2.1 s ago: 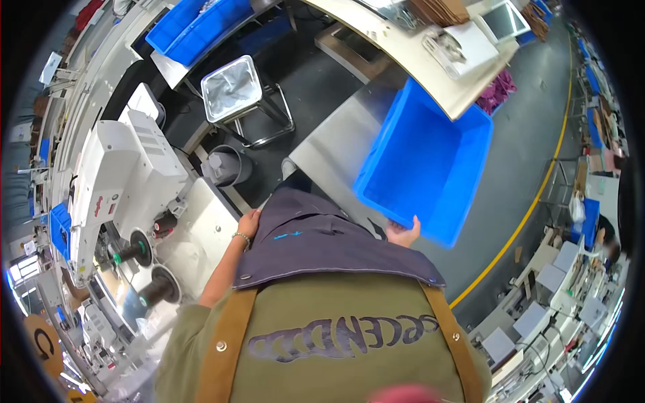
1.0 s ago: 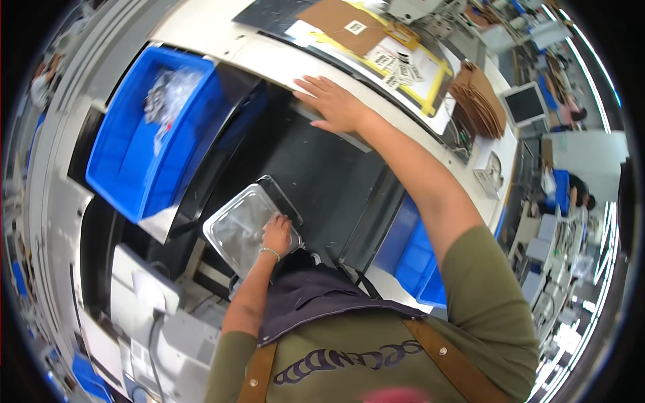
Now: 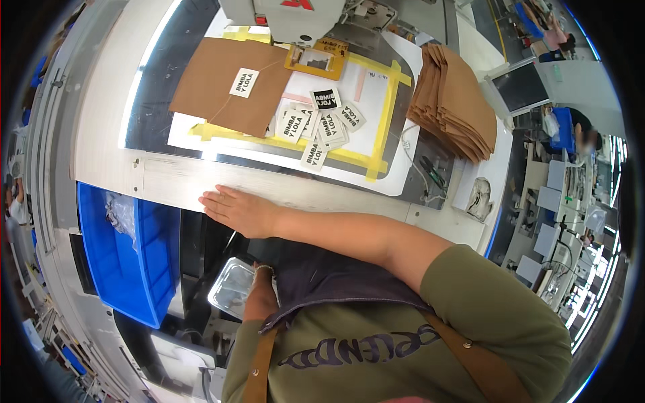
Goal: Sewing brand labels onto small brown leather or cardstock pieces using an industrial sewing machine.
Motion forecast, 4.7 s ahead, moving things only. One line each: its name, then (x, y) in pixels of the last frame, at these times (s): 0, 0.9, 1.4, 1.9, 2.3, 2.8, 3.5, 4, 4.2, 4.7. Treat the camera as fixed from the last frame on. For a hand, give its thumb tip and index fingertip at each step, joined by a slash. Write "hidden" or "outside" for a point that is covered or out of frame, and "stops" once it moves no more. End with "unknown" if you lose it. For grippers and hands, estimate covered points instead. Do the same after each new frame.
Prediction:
left hand: (275, 281)/(268, 272) (233, 287)/(228, 277) (205, 282)/(202, 273) (205, 234)/(206, 226) (201, 213)/(203, 206) (207, 226)/(209, 220) (201, 216)/(202, 211) (227, 222)/(231, 227) (244, 163)/(248, 172) (202, 60)/(201, 45)
right hand: (229, 219)/(205, 206) (216, 228)/(203, 214) (202, 225)/(197, 215) (219, 219)/(204, 214) (330, 260)/(320, 252) (322, 253)/(318, 255) (337, 258)/(340, 262) (520, 130)/(513, 112) (511, 206)/(484, 188) (482, 203)/(480, 184)

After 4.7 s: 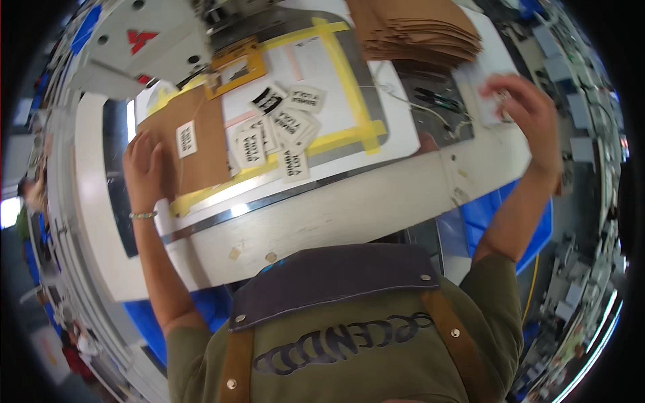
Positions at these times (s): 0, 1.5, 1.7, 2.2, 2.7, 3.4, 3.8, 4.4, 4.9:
brown piece with sewn label: (184, 143) (187, 141) (193, 149) (179, 118) (171, 129) (168, 132) (162, 132) (162, 131) (156, 130)
left hand: (154, 147)/(146, 135) (148, 136)/(143, 127) (153, 146)/(147, 135) (142, 124)/(141, 113) (277, 150)/(272, 103) (188, 128)/(180, 105) (180, 127)/(171, 99) (178, 131)/(162, 104) (165, 129)/(149, 112)
right hand: (505, 96)/(488, 77) (425, 241)/(423, 241) (403, 249)/(403, 250) (413, 249)/(417, 253) (481, 57)/(481, 54) (468, 105)/(463, 94) (407, 22)/(401, 8) (418, 15)/(413, 8) (419, 13)/(418, 6)

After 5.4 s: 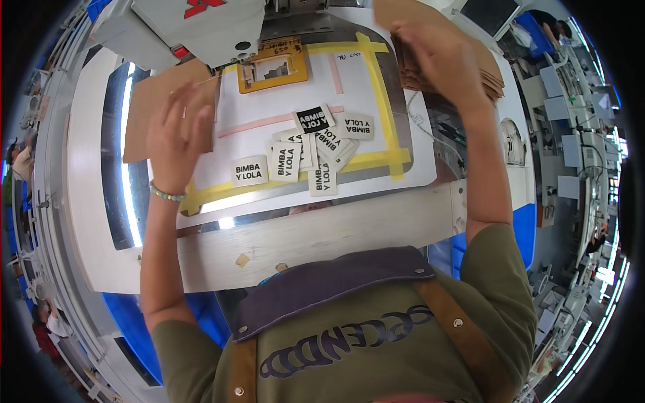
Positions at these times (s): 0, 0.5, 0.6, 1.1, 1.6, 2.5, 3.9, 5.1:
brown rectangular piece: (418, 24) (348, 55) (328, 63) (298, 71) (284, 72) (272, 81) stops
left hand: (200, 110)/(188, 86) (292, 112)/(304, 98) (278, 115)/(290, 102) (242, 125)/(248, 115) (238, 117)/(240, 111) (230, 141)/(230, 116) (235, 153)/(229, 117) (210, 137)/(197, 110)
right hand: (410, 40)/(401, 29) (343, 109)/(334, 96) (358, 108)/(347, 88) (331, 105)/(324, 70) (316, 98)/(314, 62) (345, 124)/(332, 89) (349, 132)/(337, 99) (343, 134)/(330, 103)

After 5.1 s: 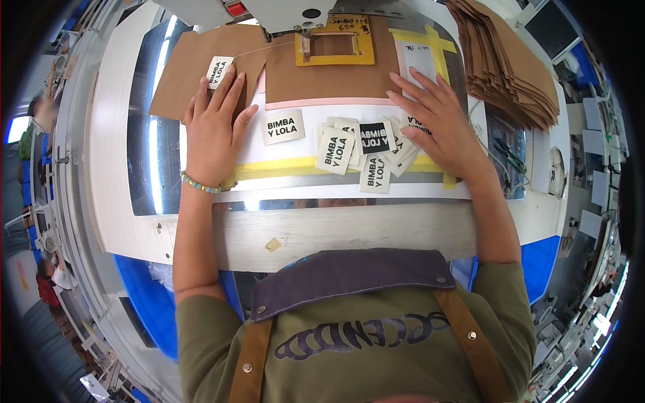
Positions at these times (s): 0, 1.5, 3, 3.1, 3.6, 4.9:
white BIMBA Y LOLA label: (418, 125) (418, 125) (422, 128) (429, 123) (346, 114) (329, 48)
left hand: (253, 108)/(241, 76) (217, 73)/(208, 44) (268, 123)/(275, 93) (286, 134)/(297, 101) (333, 119)/(350, 114) (319, 86)/(328, 59)
right hand: (401, 130)/(391, 93) (404, 121)/(399, 83) (431, 140)/(424, 119) (434, 131)/(430, 119) (373, 134)/(371, 125) (355, 58)/(347, 49)

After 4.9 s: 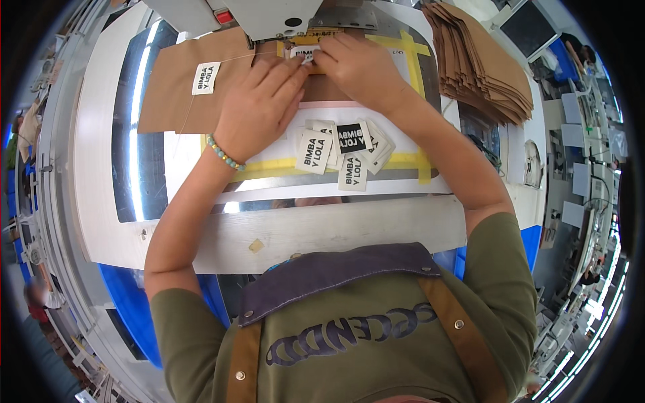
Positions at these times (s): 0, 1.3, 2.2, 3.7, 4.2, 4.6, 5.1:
white BIMBA Y LOLA label: (306, 54) (308, 57) (308, 57) (285, 54) (278, 57) stops
left hand: (297, 91)/(305, 65) (284, 91)/(289, 60) (272, 91)/(275, 61) (271, 88)/(281, 60) (274, 86)/(287, 63) (274, 89)/(286, 65) (272, 74)/(280, 52)
right hand: (331, 63)/(324, 55) (324, 81)/(313, 63) (313, 84)/(301, 65) (411, 58)/(387, 48) (409, 55)/(380, 58) (405, 56)/(381, 63) (400, 63)/(381, 68)

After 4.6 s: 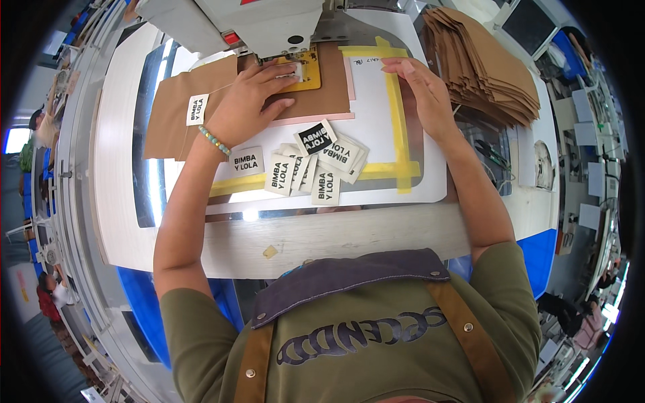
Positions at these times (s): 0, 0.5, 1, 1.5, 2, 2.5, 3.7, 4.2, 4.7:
brown piece with sewn label: (190, 110) (190, 110) (190, 110) (190, 110) (198, 127) (148, 125) stops
brown rectangular piece: (296, 83) (296, 83) (294, 74) (318, 82) (303, 96) (215, 87) stops
white BIMBA Y LOLA label: (286, 72) (286, 67) (285, 63) (315, 70) (294, 93) (203, 88) stops
brown rectangular piece: hidden hidden hidden hidden hidden (508, 60) (487, 42) (488, 41) (442, 75)
left hand: (285, 102)/(295, 79) (283, 88)/(290, 67) (247, 101)/(246, 66) (268, 105)/(273, 74) (243, 118)/(247, 105) (161, 127)/(170, 102) (200, 124)/(191, 104) (196, 126)/(189, 105) (311, 112)/(325, 93)
right hand: (406, 65)/(385, 73) (402, 72)/(386, 78) (364, 98)/(351, 81) (369, 110)/(362, 90) (367, 115)/(361, 108) (442, 76)/(439, 63) (497, 63)/(494, 57) (501, 58)/(497, 50) (398, 90)/(391, 85)

